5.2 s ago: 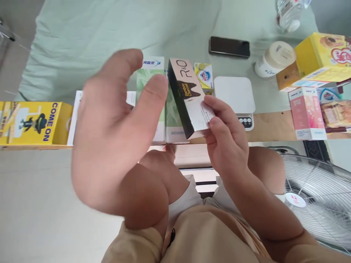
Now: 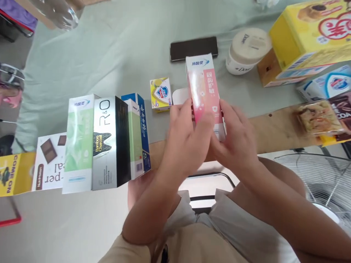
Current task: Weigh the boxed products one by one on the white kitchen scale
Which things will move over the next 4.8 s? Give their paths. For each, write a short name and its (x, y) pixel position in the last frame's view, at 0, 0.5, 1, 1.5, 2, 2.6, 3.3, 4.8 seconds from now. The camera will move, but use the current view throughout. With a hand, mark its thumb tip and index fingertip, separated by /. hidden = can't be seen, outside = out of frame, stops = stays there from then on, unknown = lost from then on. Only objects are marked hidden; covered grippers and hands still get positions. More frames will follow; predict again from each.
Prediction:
pink toothpaste box: (205, 96) (202, 106) (202, 106) (202, 106) (202, 106) (206, 107) hidden (61, 160)
left hand: (207, 112)/(212, 115) (184, 118)/(181, 102) (185, 109)/(186, 102) (186, 111)/(186, 114) (190, 111)/(188, 116) (203, 114)/(204, 113) unknown
right hand: (202, 129)/(208, 104) (253, 114)/(238, 98) (245, 113)/(233, 105) (229, 112)/(225, 106) (225, 111)/(221, 107) (221, 114)/(211, 104) unknown

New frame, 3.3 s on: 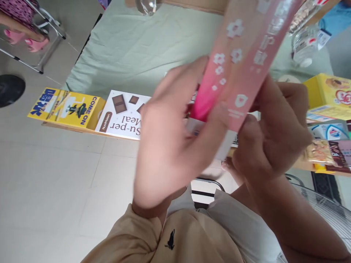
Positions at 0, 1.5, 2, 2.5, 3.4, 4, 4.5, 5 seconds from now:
pink toothpaste box: (241, 62) (143, 110) (147, 103) stops
pastry in clear wrapper: (318, 152) (318, 152) (318, 152) (318, 152) (343, 141) (253, 108) (255, 109) (250, 109)
left hand: (226, 103)/(229, 67) (137, 110)/(142, 105) (120, 97)/(121, 82) (322, 144)/(329, 146) (331, 150)/(335, 135) (261, 105)/(258, 99) (246, 104)/(243, 96) (252, 105)/(243, 101)
right hand: (244, 118)/(235, 70) (191, 98)/(181, 76) (207, 112)/(206, 95) unknown

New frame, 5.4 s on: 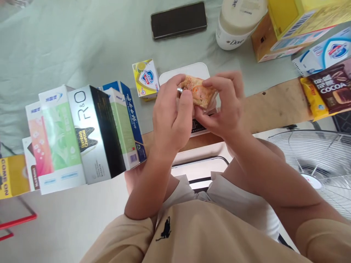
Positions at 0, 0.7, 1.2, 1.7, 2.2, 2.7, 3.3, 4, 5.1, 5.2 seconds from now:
pastry in clear wrapper: (197, 91) (156, 130) (153, 132) (151, 129) (151, 133) (151, 138) stops
brown cocoa snack packet: (335, 88) hidden hidden hidden hidden (335, 76) (305, 91) (211, 93) (184, 100) (182, 92)
right hand: (199, 106)/(199, 86) (163, 138)/(155, 130) (159, 148)/(149, 136) (157, 147)/(147, 136) (172, 149)/(167, 132) (292, 105)/(309, 88) (297, 104)/(297, 96) (220, 115)/(216, 95) (194, 109)/(190, 95) (190, 110)/(186, 95)

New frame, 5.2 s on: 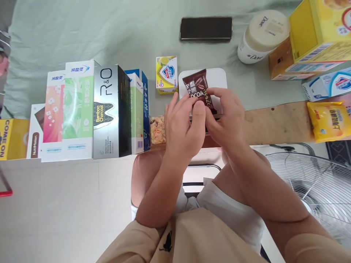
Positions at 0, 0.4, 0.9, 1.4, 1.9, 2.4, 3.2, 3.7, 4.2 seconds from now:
brown cocoa snack packet: (198, 91) (166, 108) (154, 118) (155, 108) stops
yellow soap packet: (329, 121) (329, 121) (329, 121) (329, 121) (339, 111) (330, 111) (310, 99) (212, 85) (204, 94)
left hand: (202, 100)/(205, 103) (125, 97)/(149, 83) unknown
right hand: (204, 108)/(203, 94) (169, 114)/(163, 101) (160, 127)/(156, 122) (256, 116)/(248, 114) (300, 126)/(317, 113) (302, 126)/(308, 114) (282, 111)/(299, 91) (207, 101)/(205, 87) (222, 100)/(225, 86)

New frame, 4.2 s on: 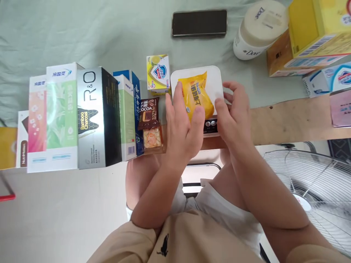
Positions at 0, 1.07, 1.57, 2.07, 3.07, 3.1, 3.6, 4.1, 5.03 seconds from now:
yellow soap packet: (196, 96) (214, 95) (185, 109) (170, 109) (170, 114) (171, 114) (181, 110) stops
white and blue soap box: (329, 80) (329, 80) (329, 80) (329, 80) (329, 80) (329, 80) (329, 80) (339, 74) (302, 92)
left hand: (202, 107)/(182, 82) (211, 109)/(216, 101) (170, 115)/(186, 101) unknown
right hand: (217, 100)/(219, 85) (215, 105)/(214, 99) (200, 113)/(187, 117) (174, 114)/(165, 120) (180, 126)/(174, 118) (183, 125)/(177, 118) (283, 100)/(290, 84) (286, 97)/(317, 72) (316, 86)/(320, 78)

